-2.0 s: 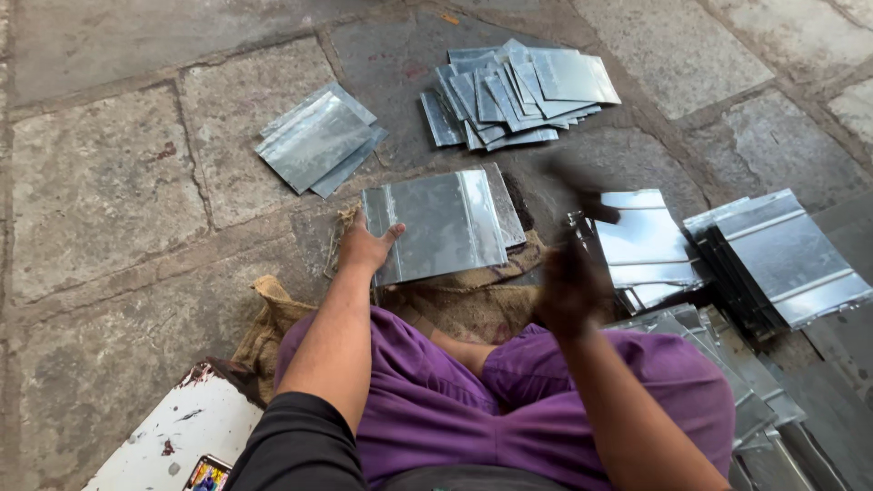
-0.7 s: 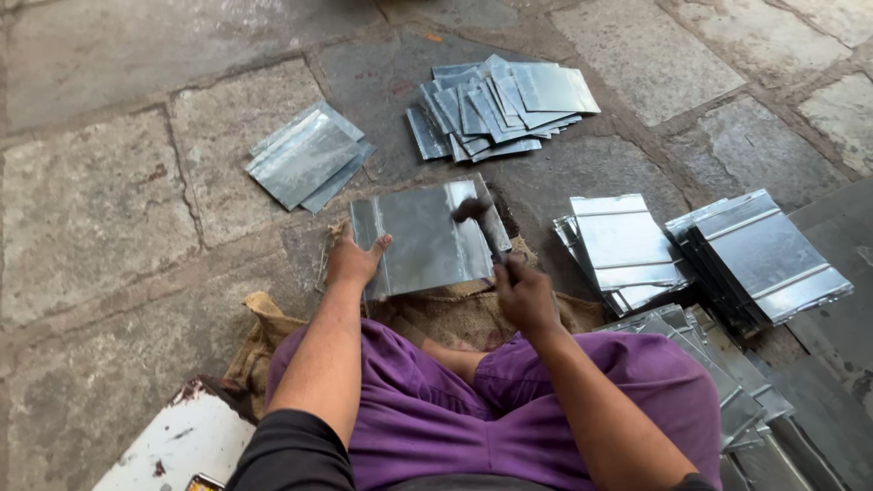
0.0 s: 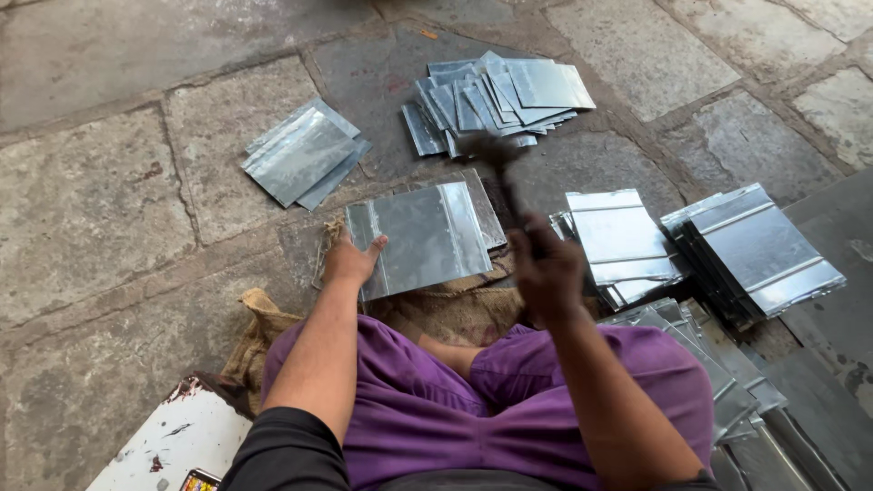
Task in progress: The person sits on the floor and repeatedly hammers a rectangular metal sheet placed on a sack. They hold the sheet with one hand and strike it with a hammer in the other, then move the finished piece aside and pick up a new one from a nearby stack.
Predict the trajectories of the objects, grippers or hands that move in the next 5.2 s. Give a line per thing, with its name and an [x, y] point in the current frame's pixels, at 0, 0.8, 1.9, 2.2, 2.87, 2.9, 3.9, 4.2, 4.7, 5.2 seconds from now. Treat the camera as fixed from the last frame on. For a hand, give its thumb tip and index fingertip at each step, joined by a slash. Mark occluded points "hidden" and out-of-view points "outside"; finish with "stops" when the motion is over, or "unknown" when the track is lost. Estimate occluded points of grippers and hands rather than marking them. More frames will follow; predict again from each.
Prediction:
ball-peen hammer: [513, 194] [576, 219] [605, 196] [482, 223] [501, 192] [511, 179] [478, 225] [534, 162] [506, 164] [488, 183]
right hand: [515, 240]/[519, 221] [547, 241]/[540, 243] [567, 234]/[559, 214] [488, 246]/[489, 245] [508, 229]/[511, 225] [519, 224]/[518, 221] [489, 241]/[490, 241] [522, 218]/[523, 206] [507, 216]/[507, 213] [500, 217]/[498, 214]

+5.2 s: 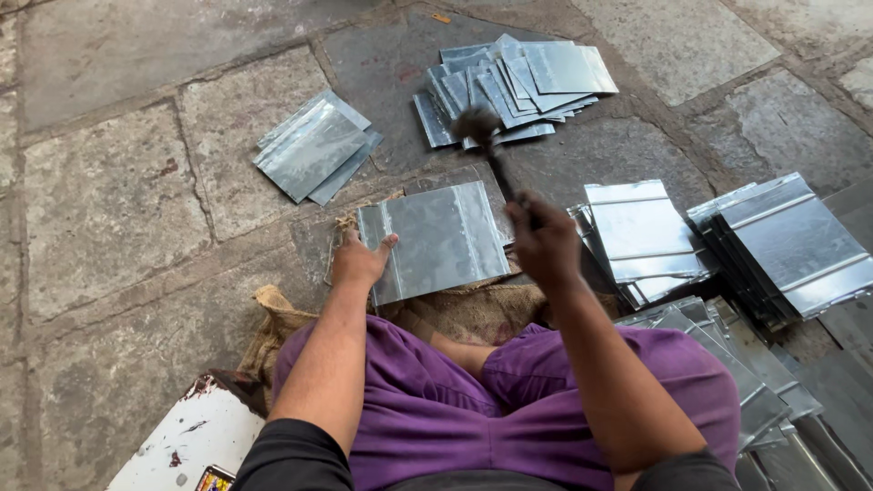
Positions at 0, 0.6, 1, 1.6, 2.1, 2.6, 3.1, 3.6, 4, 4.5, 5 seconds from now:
ball-peen hammer: [501, 173] [521, 178] [508, 206] [514, 192] [521, 203] [521, 220] [499, 218] [573, 188] [541, 195] [522, 209] [552, 212]
metal sheet with flattened ridges: [432, 241] [433, 242] [431, 244] [429, 236] [433, 226] [437, 226] [433, 237] [425, 238] [422, 235] [417, 233] [413, 214]
left hand: [398, 236]/[346, 228] [400, 240]/[351, 233] [396, 237]/[350, 234] [392, 233]/[348, 235] [384, 223]/[342, 230] [384, 221]/[348, 226] [390, 225]/[351, 221] [381, 225]/[348, 228] [377, 225]/[344, 230] [372, 222]/[336, 227] [359, 207]/[358, 210]
right hand: [513, 209]/[511, 206] [529, 226]/[528, 219] [512, 238]/[513, 236] [524, 234]/[523, 234] [529, 244]/[526, 248] [533, 252]/[535, 248] [516, 237]/[513, 238] [561, 226]/[550, 220] [546, 236]/[542, 239] [531, 244]/[529, 240] [557, 238]/[551, 246]

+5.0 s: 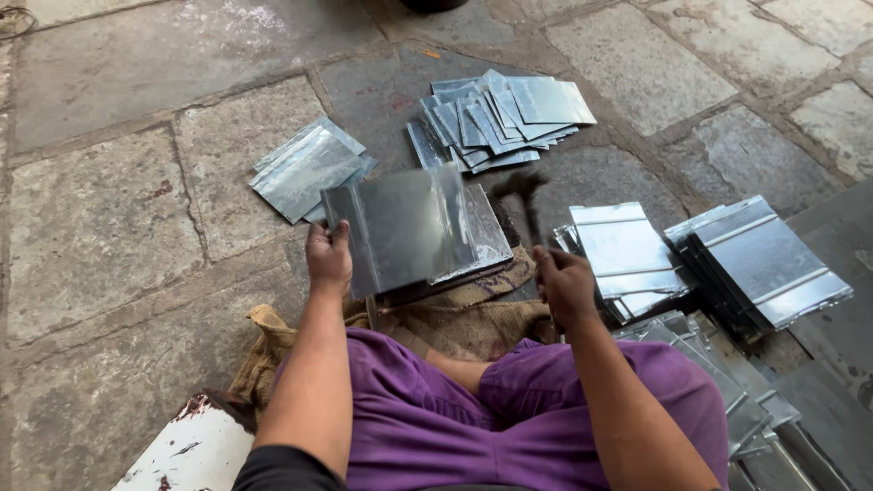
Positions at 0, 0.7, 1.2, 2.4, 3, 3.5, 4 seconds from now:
ball-peen hammer: [532, 225] [611, 198] [594, 201] [547, 200] [499, 230] [561, 203] [527, 211]
metal sheet with flattened ridges: [400, 229] [430, 227] [421, 226] [424, 234] [424, 241] [431, 246] [426, 234]
left hand: [348, 221]/[347, 225] [376, 249]/[383, 240] [373, 237]/[356, 234] [372, 242]/[342, 237] [376, 249]/[355, 242] [377, 253]/[362, 248] [364, 248]/[350, 249]
right hand: [537, 249]/[531, 257] [586, 227]/[582, 227] [581, 236]/[596, 223] [531, 228]/[536, 217] [501, 244]/[505, 232] [540, 224]/[545, 213] [519, 237]/[522, 225]

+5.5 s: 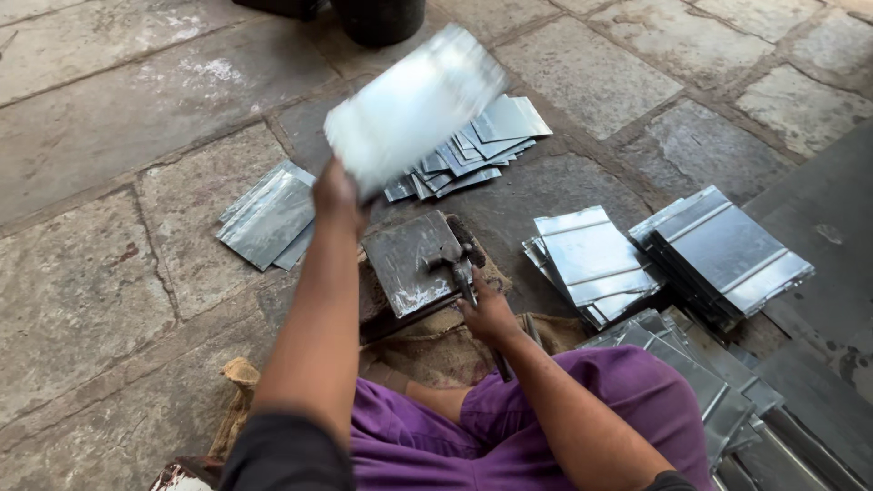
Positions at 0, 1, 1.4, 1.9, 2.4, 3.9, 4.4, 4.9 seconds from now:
ball-peen hammer: [468, 291] [466, 290] [466, 290] [466, 290] [466, 290] [473, 300] [486, 306] [588, 206]
metal sheet with flattened ridges: [415, 109] [472, 139] stops
metal sheet with two raised ridges: [593, 254] [593, 254] [593, 249] [603, 250] [610, 214] [348, 290] [354, 282] [361, 276]
left hand: [339, 152]/[358, 152] [365, 265]/[366, 267] [366, 268]/[361, 269] [376, 263]/[367, 257] [375, 264]/[367, 259] [295, 286]/[297, 296] [317, 274]/[282, 276] [323, 271]/[293, 273]
right hand: [460, 300]/[477, 263] [622, 251]/[626, 255] [567, 294]/[591, 264] [588, 288]/[597, 259] [633, 239]/[635, 234] [468, 286]/[478, 286] [482, 286]/[473, 301] [556, 245]/[549, 222]

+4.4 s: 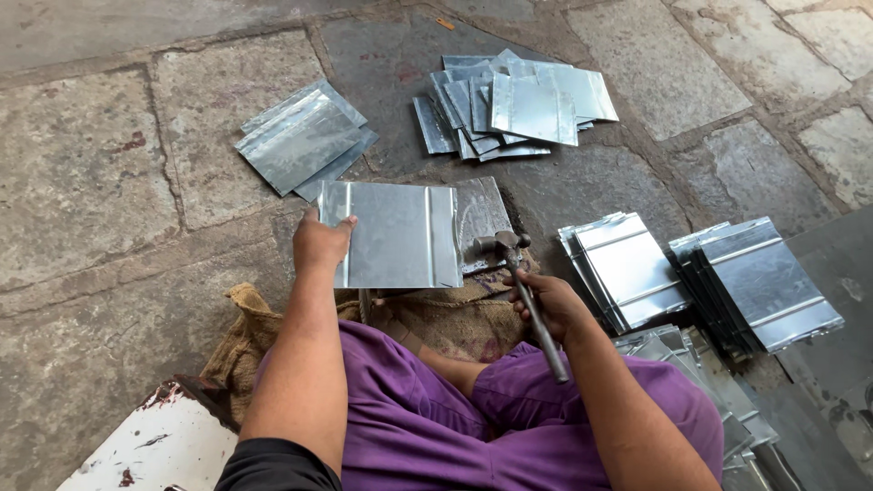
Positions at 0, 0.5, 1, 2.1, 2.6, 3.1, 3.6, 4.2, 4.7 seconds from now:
ball-peen hammer: [525, 292] [760, 231] [544, 192] [507, 233] [733, 263] [825, 198] [558, 221] [534, 230] [502, 270]
left hand: [355, 218]/[314, 211] [364, 217]/[328, 210] [366, 217]/[332, 212] [365, 218]/[337, 220] [365, 218]/[330, 218] [356, 216]/[328, 223] [351, 217]/[332, 223] [348, 211]/[319, 216] [348, 212]/[334, 222]
right hand: [524, 270]/[510, 283] [679, 259]/[680, 233] [544, 215]/[545, 214] [533, 249]/[531, 244] [619, 250]/[622, 231] [763, 243]/[740, 235] [560, 249]/[557, 246] [536, 258]/[533, 256] [510, 280]/[510, 271]

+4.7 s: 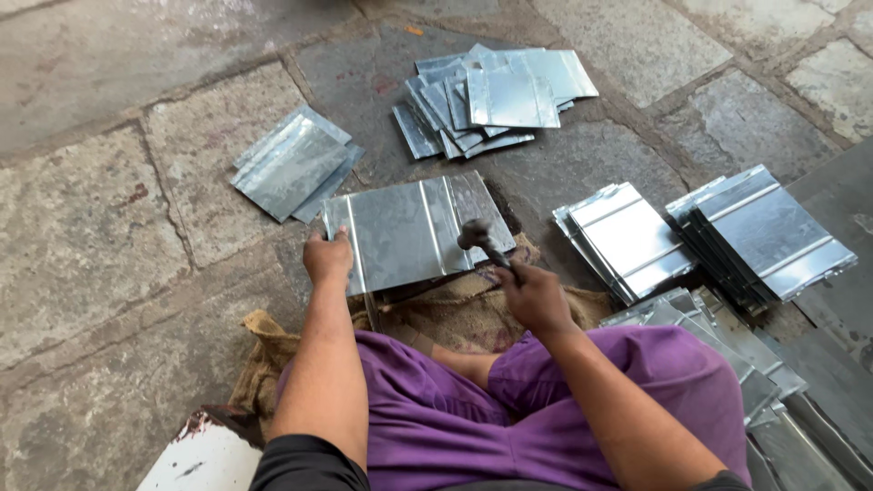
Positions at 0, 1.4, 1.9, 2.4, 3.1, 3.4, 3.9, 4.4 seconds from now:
ball-peen hammer: [496, 256] [510, 206] [512, 230] [586, 178] [502, 220] [521, 233] [515, 248] [544, 258]
metal sheet with two raised ridges: [397, 235] [398, 237] [402, 236] [402, 238] [403, 241] [402, 239] [389, 209] [404, 234]
left hand: [343, 226]/[333, 237] [337, 224]/[340, 231] [339, 225]/[345, 236] [339, 227]/[343, 235] [341, 226]/[343, 234] [340, 227]/[344, 237] [320, 218]/[330, 223] [346, 243]/[344, 256]
right hand: [506, 265]/[506, 256] [508, 233]/[509, 222] [506, 250]/[505, 241] [550, 205]/[547, 198] [502, 238]/[508, 217] [513, 253]/[512, 238] [516, 257]/[515, 266] [538, 247]/[531, 255]

